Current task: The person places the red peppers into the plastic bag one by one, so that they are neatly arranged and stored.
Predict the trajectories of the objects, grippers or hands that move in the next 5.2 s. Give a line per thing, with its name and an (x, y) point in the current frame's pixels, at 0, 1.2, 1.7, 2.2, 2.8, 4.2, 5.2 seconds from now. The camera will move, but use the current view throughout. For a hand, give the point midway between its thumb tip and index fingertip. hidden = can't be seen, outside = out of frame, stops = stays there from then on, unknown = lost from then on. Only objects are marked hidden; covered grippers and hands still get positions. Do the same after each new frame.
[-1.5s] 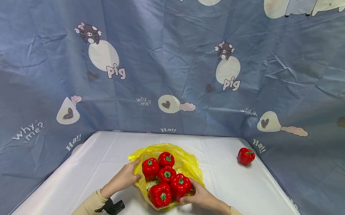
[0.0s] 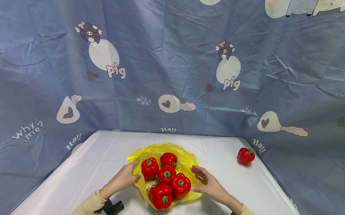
right hand: (189, 176) (237, 153) (247, 152) (250, 153) (249, 155) (245, 156) (241, 155)

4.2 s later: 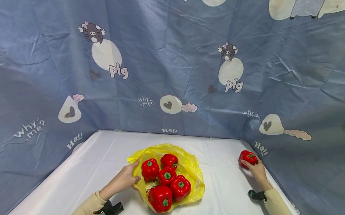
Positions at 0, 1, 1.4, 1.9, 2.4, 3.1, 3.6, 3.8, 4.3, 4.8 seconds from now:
red bell pepper: (248, 159) (244, 157) (235, 154) (220, 153) (208, 154) (188, 161) (185, 166) (185, 167) (184, 169) (183, 169)
right hand: (247, 159) (243, 158) (233, 154) (218, 153) (204, 153) (186, 161) (182, 165) (182, 167) (181, 170) (180, 171)

